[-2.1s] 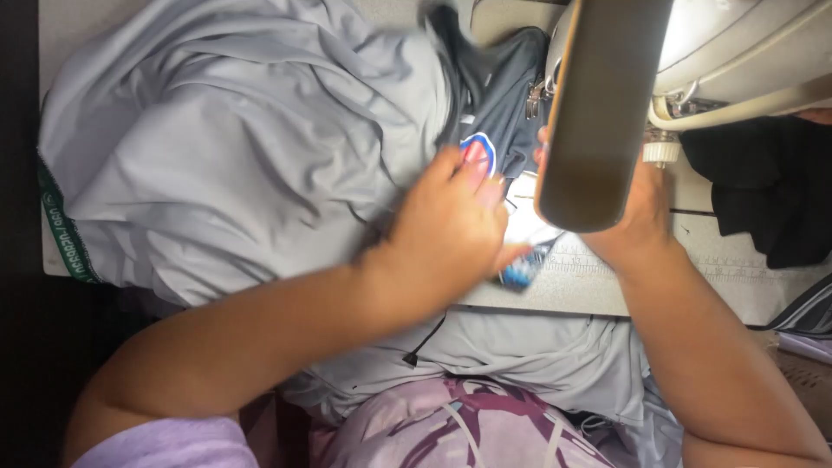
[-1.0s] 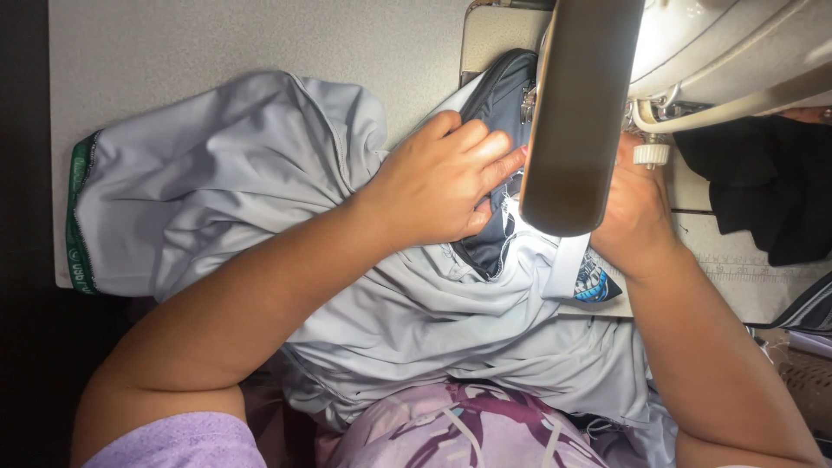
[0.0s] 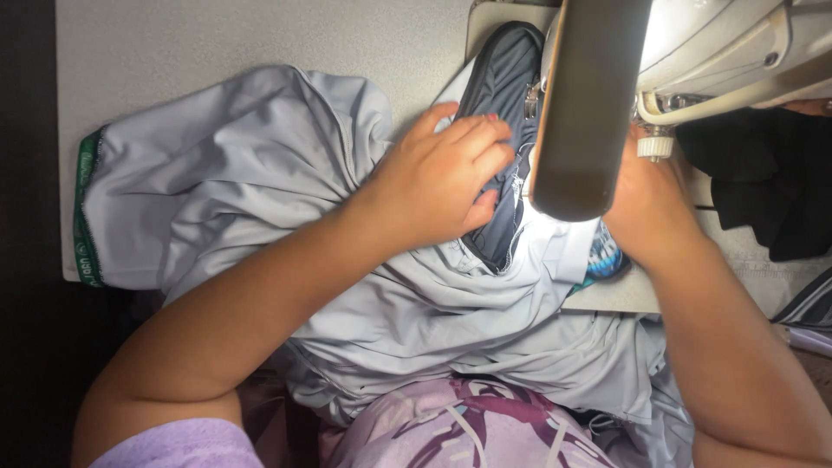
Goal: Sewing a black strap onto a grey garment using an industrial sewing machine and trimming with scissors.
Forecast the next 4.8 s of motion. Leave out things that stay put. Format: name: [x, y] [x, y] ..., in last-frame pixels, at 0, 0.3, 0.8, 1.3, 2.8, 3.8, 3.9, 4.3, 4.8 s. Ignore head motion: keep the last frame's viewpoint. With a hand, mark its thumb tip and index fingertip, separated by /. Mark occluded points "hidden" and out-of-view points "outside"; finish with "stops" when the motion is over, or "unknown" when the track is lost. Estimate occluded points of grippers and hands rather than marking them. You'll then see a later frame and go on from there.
grey garment with dark printed panel and green cuff: [397, 266] [409, 278] [405, 288] [409, 271] [409, 273] [407, 269] [406, 269] [405, 255] [404, 244]
left hand: [487, 200]/[502, 160] [458, 219]/[465, 203] [497, 232]/[513, 196] [527, 247]/[519, 149] [532, 255]/[501, 179] [526, 247]/[528, 154] [528, 245]/[528, 154] [520, 219]/[522, 129] [516, 198]/[518, 112]
right hand: [570, 184]/[507, 170] [604, 226]/[600, 218] [537, 204]/[535, 203] [558, 235]/[560, 240] [557, 219]/[550, 225] [567, 219]/[579, 231] [568, 219]/[576, 229] [545, 188]/[557, 189] [539, 177]/[570, 179]

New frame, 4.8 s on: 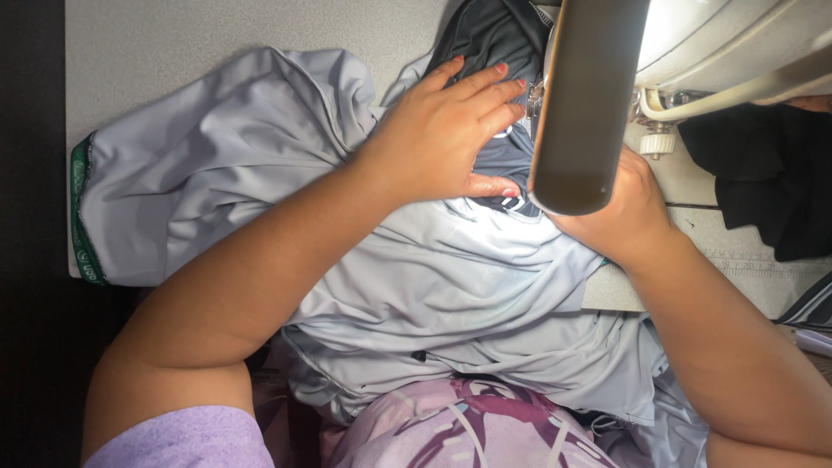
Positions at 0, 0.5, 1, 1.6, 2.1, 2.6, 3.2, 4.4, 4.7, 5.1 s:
grey garment with dark printed panel and green cuff: [403, 241] [408, 261] [425, 304] [428, 298] [426, 269] [438, 281] [443, 281] [449, 275] [448, 271] [446, 309]
left hand: [515, 194]/[518, 107] [569, 365]/[544, 345] [489, 223]/[496, 206] [506, 240]/[505, 229] [497, 206]/[453, 166] [521, 204]/[525, 167] [528, 206]/[529, 152] [522, 188]/[534, 127] [521, 180]/[535, 119] [496, 224]/[524, 196]
right hand: [539, 172]/[570, 175] [543, 266]/[531, 253] [542, 270]/[560, 210] [557, 238]/[561, 181] [573, 187]/[560, 203] [540, 201]/[542, 206] [567, 203]/[536, 194] [557, 178]/[562, 155] [564, 169]/[571, 149] [557, 179]/[532, 183]

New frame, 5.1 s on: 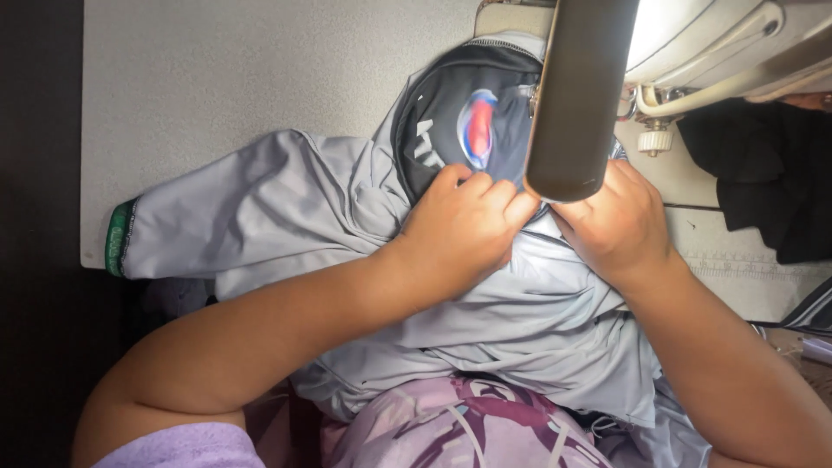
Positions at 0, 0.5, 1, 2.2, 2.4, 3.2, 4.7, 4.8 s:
grey garment with dark printed panel and green cuff: [449, 306] [440, 273] [437, 272] [437, 264] [436, 266] [432, 269] [454, 311] [454, 309]
left hand: [499, 223]/[526, 194] [523, 233]/[525, 158] [520, 250]/[536, 167] [511, 231]/[524, 163] [514, 232]/[520, 169] [507, 229]/[522, 138] [468, 206]/[482, 202] [471, 210]/[475, 197]
right hand: [559, 179]/[535, 182] [561, 180]/[561, 193] [544, 203]/[556, 199] [554, 192]/[567, 202] [554, 188]/[556, 195] [552, 168]/[558, 146] [506, 181]/[501, 172] [508, 183]/[505, 175]

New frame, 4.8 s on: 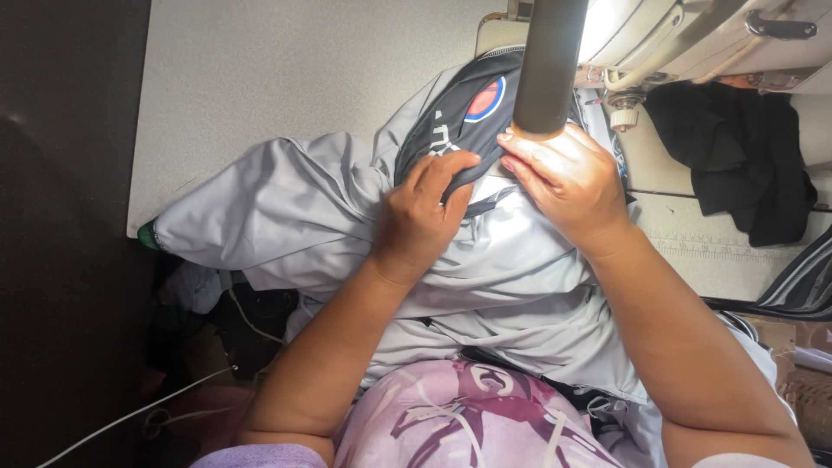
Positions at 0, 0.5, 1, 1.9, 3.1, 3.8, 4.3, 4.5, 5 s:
grey garment with dark printed panel and green cuff: [455, 260] [450, 277] [451, 264] [446, 260] [463, 260] [464, 255] [452, 256] [446, 260] [446, 254]
left hand: [471, 175]/[474, 162] [527, 220]/[525, 161] [531, 235]/[530, 155] [531, 225]/[536, 158] [464, 192]/[467, 178] [490, 169]/[484, 184] [529, 220]/[533, 151] [534, 230]/[538, 165] [530, 223]/[531, 162]
right hand: [501, 150]/[499, 144] [511, 199]/[512, 193] [531, 200]/[535, 196] [537, 185]/[540, 183] [570, 225]/[579, 231] [512, 146]/[508, 144] [522, 191]/[531, 188] [533, 192]/[539, 191] [532, 180]/[535, 180]

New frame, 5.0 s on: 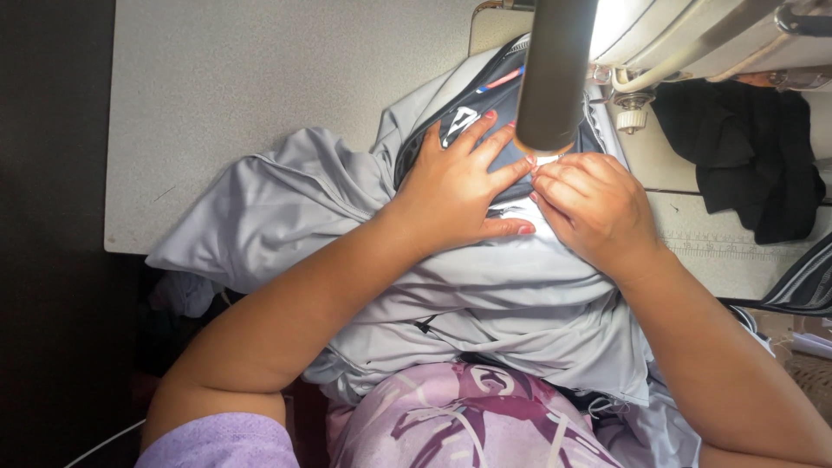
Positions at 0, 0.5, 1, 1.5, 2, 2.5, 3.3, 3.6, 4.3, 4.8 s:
grey garment with dark printed panel and green cuff: [442, 264] [439, 248] [470, 282] [423, 231] [442, 294] [445, 280] [452, 321] [440, 276] [434, 268] [431, 255]
left hand: [530, 229]/[530, 164] [526, 204]/[518, 145] [479, 263]/[448, 242] [499, 337]/[469, 298] [469, 232]/[472, 221] [442, 213]/[452, 194] [529, 272]/[546, 231] [526, 248]/[522, 159] [531, 243]/[531, 167] [528, 222]/[524, 150]
right hand: [532, 185]/[534, 185] [534, 158]/[536, 161] [554, 237]/[572, 236] [524, 187]/[515, 177] [523, 162]/[515, 156] [496, 154]/[491, 146] [523, 203]/[525, 189] [530, 209]/[532, 202] [538, 201]/[535, 199] [535, 177]/[530, 171]

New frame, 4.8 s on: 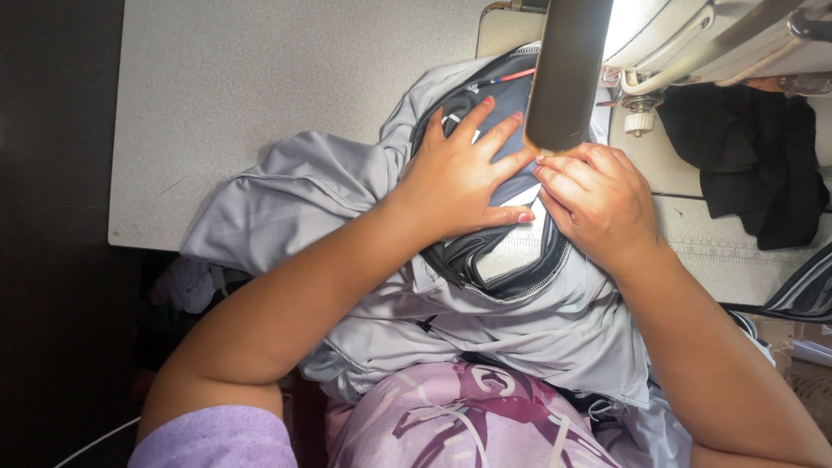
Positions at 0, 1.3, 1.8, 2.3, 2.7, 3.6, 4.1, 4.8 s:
grey garment with dark printed panel and green cuff: [435, 254] [394, 221] [440, 262] [439, 261] [436, 242] [411, 225] [422, 211] [445, 260]
left hand: [533, 222]/[531, 150] [506, 253]/[486, 262] [540, 226]/[536, 153] [537, 231]/[538, 161] [539, 199]/[532, 135] [515, 249]/[504, 251] [581, 236]/[546, 212] [534, 237]/[529, 167]
right hand: [541, 178]/[537, 172] [509, 174]/[514, 170] [529, 205]/[540, 191] [534, 197]/[543, 196] [548, 160]/[543, 164] [624, 167]/[625, 168] [559, 177]/[558, 193] [539, 188]/[547, 191]

